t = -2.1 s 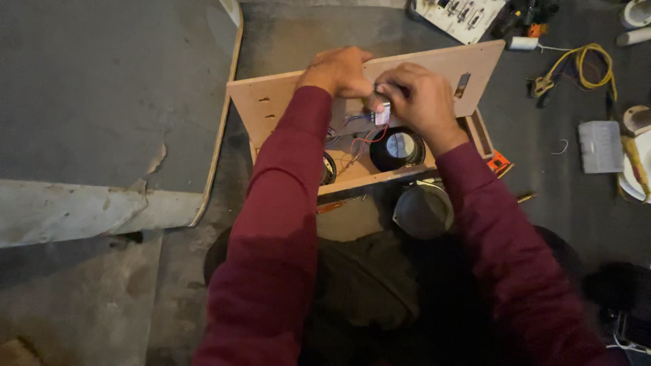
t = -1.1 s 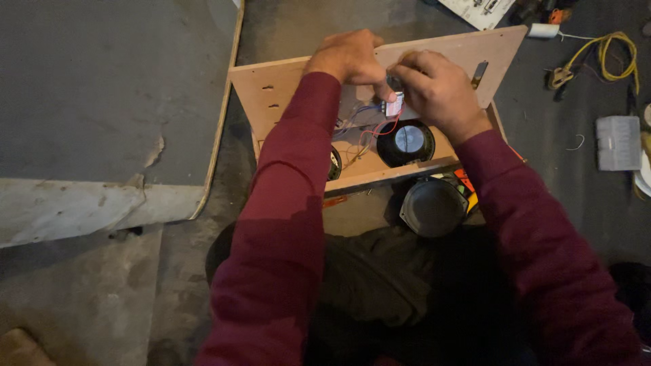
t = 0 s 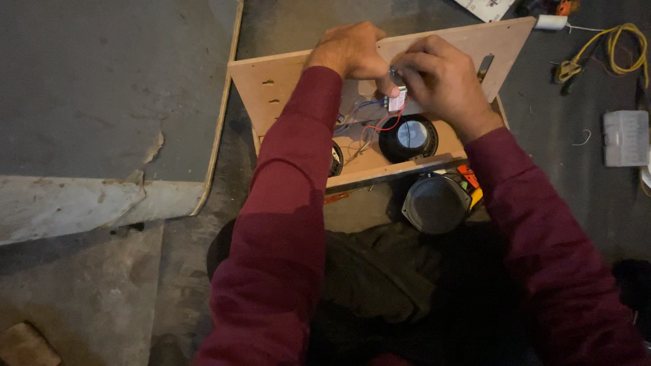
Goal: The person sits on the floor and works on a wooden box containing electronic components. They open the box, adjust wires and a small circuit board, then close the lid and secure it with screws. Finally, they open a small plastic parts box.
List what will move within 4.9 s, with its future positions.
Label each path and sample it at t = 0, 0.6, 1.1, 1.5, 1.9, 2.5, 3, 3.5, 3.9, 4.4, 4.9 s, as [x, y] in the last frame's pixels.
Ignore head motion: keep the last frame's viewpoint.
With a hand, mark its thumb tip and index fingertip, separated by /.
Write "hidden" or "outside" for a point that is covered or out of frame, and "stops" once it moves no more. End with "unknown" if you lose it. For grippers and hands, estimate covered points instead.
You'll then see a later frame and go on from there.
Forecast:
left hand: [386, 95]/[377, 54] [387, 95]/[380, 54] [388, 95]/[378, 50] [389, 96]/[379, 56] [389, 99]/[378, 59] [388, 99]/[379, 59] [389, 100]/[380, 51] [386, 101]/[380, 49] [389, 100]/[385, 42] [388, 101]/[383, 50] [392, 103]/[382, 60]
right hand: [403, 70]/[399, 61] [405, 69]/[400, 62] [411, 72]/[403, 65] [416, 81]/[406, 65] [419, 87]/[403, 70] [412, 86]/[408, 71] [406, 77]/[405, 64] [402, 72]/[402, 68] [402, 70]/[402, 73] [406, 73]/[404, 76] [416, 82]/[404, 70]

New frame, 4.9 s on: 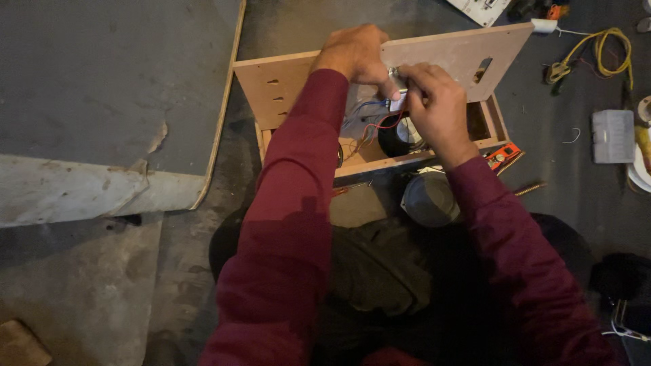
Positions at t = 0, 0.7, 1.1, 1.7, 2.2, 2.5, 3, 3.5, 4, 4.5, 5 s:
right hand: [413, 81]/[402, 70] [412, 85]/[401, 67] [412, 88]/[401, 67] [412, 90]/[400, 65] [413, 89]/[402, 69] [413, 90]/[402, 67] [412, 89]/[400, 68] [412, 94]/[399, 66] stops

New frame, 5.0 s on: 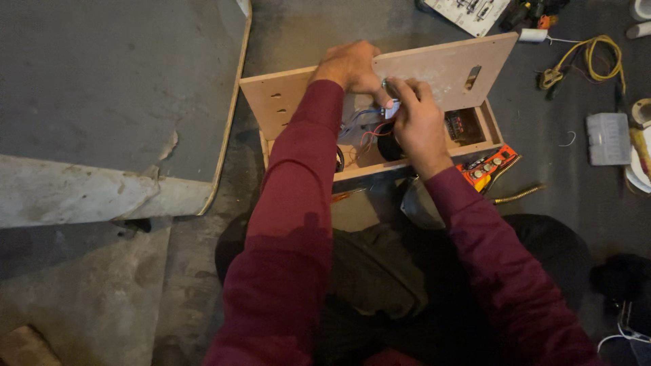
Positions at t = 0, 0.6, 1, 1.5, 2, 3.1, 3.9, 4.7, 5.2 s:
left hand: [384, 107]/[376, 68] [383, 106]/[374, 69] [385, 108]/[375, 63] [382, 108]/[372, 69] [384, 109]/[372, 64] [385, 109]/[372, 73] [375, 113]/[374, 51] [366, 117]/[366, 60] [365, 119]/[366, 59]
right hand: [404, 104]/[392, 79] [405, 100]/[394, 79] [407, 100]/[395, 79] [404, 91]/[395, 79] [405, 99]/[392, 77] [408, 100]/[394, 82] [404, 114]/[399, 88] [386, 89]/[395, 90] [388, 82]/[396, 82]

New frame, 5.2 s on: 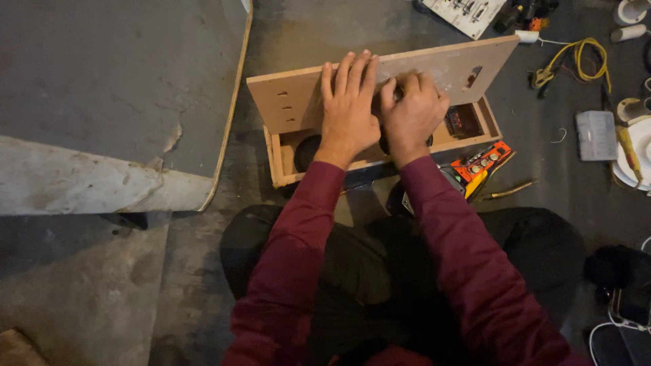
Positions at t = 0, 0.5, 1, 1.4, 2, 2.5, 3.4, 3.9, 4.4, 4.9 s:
left hand: [369, 115]/[372, 55] [369, 114]/[374, 56] [368, 114]/[374, 55] [368, 106]/[375, 56] [391, 86]/[387, 59] [386, 81]/[384, 60] [390, 82]/[385, 62] stops
right hand: [393, 79]/[400, 79] [392, 79]/[402, 75] [399, 78]/[407, 79] [413, 100]/[419, 98] [392, 87]/[402, 85] [394, 85]/[404, 82] stops

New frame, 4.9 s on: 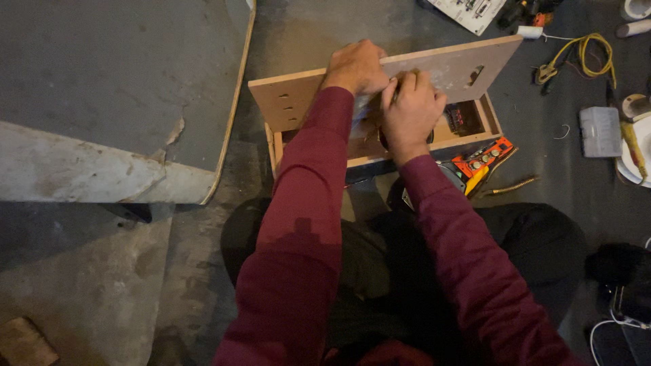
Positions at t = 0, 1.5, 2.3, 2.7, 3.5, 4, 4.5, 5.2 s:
wooden lid panel: [382, 86] [381, 87] [383, 86] [381, 86] [388, 121] [381, 138] stops
small transformer with wires: hidden hidden hidden [391, 93] [392, 132] hidden hidden hidden
left hand: [390, 84]/[383, 61] [386, 84]/[384, 60] [391, 82]/[385, 60] [377, 83]/[384, 56] [376, 129]/[392, 106] [379, 161]/[390, 134] [381, 169]/[395, 144] [358, 160]/[376, 137]
right hand: [394, 80]/[405, 76] [392, 84]/[402, 81] [393, 79]/[401, 79] [400, 80]/[405, 81] [508, 122]/[491, 109] [520, 124]/[502, 129] [515, 129]/[507, 126] [504, 123]/[489, 122]

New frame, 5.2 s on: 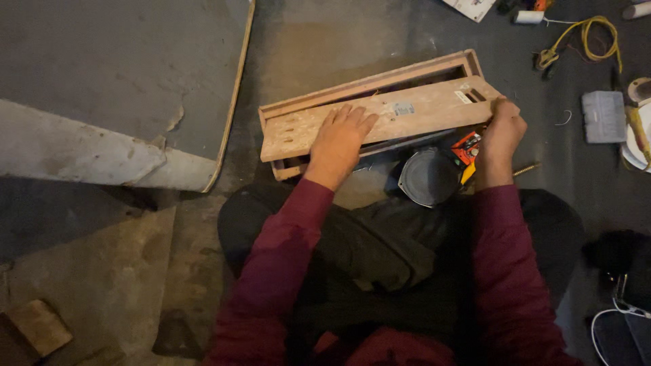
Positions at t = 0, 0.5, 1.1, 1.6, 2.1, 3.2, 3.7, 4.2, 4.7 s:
wooden lid panel: [380, 116] [382, 117] [383, 116] [386, 113] [386, 112] [386, 104] [390, 111] [384, 73] [347, 52]
small transformer with wires: hidden hidden hidden hidden hidden [392, 120] [398, 130] [391, 92] [390, 58]
left hand: [357, 137]/[374, 114] [356, 144]/[375, 115] [359, 149]/[376, 114] [339, 107]/[322, 80] [333, 110]/[321, 79] [365, 124]/[381, 101] [388, 128]/[384, 108] [384, 82]/[367, 77] [375, 52]/[360, 42]
right hand: [504, 98]/[489, 98] [474, 98]/[467, 94] [475, 102]/[467, 93] [459, 106]/[456, 99] [460, 106]/[457, 99] [448, 96]/[422, 98] [430, 100]/[420, 102] [392, 125]/[402, 122] [390, 129]/[397, 115]

